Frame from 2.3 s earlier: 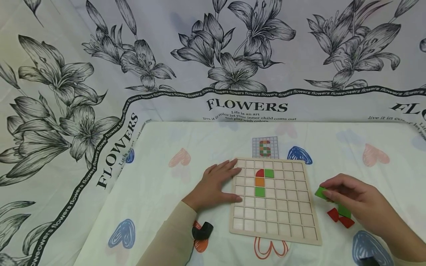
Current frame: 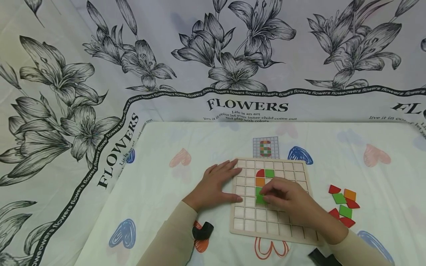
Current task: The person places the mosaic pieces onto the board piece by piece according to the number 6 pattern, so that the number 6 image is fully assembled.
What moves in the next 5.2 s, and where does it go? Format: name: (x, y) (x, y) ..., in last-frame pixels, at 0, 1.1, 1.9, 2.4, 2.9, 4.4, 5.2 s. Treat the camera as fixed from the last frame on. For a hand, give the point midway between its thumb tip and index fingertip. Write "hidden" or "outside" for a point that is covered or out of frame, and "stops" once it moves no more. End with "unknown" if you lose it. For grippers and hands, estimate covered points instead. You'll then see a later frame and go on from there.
right hand: (258, 198) (257, 200) (260, 193) (266, 186) (272, 181) (298, 169) (324, 164)

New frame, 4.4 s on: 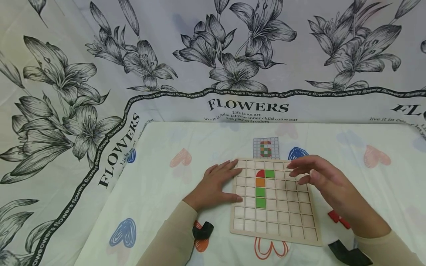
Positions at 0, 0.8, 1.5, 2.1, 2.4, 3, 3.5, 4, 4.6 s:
red quarter-circle tile: (334, 190) (334, 190) (334, 190) (334, 190) (334, 190) (334, 188) (336, 187) (338, 184) (334, 181)
right hand: (298, 169) (324, 164) (338, 168) (336, 172) (328, 180) (328, 189) (327, 189) (328, 186) (329, 183)

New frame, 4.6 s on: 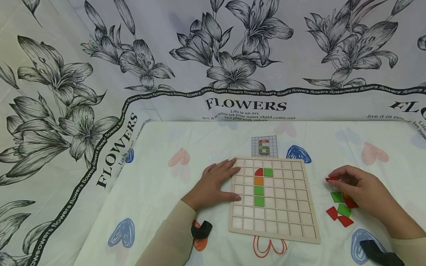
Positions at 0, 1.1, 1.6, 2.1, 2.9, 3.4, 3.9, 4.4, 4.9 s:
red quarter-circle tile: (331, 179) (325, 180) (321, 181) (314, 186) (300, 196) (281, 204) (265, 203) (259, 211) (259, 212)
right hand: (327, 181) (321, 181) (317, 183) (310, 187) (297, 198) (277, 206) (261, 204) (255, 211) (256, 212)

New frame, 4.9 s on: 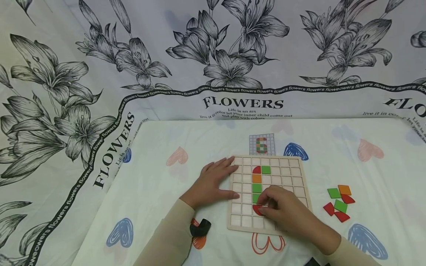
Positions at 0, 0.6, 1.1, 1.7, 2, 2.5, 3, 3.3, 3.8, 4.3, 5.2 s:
right hand: (253, 209) (252, 208) (254, 202) (256, 202) (258, 201) (267, 191) (282, 180) (292, 177) (319, 173) (331, 174) (328, 191)

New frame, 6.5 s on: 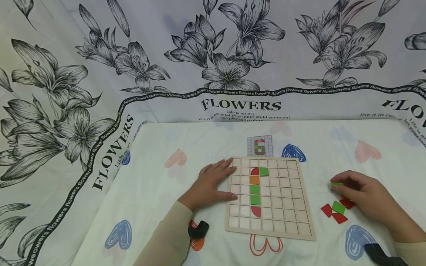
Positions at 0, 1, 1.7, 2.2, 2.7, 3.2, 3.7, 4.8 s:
green square tile: (337, 184) (325, 186) (310, 193) (296, 196) (283, 192) (271, 181) (268, 188) (265, 190)
right hand: (330, 186) (323, 185) (309, 192) (292, 195) (280, 191) (270, 181) (267, 186) (264, 188)

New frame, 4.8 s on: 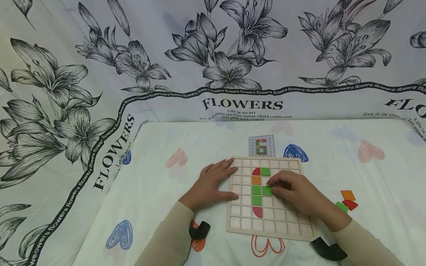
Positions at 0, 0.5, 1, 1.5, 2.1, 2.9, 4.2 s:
right hand: (266, 188) (265, 185) (269, 180) (276, 175) (295, 169) (330, 172) (343, 188)

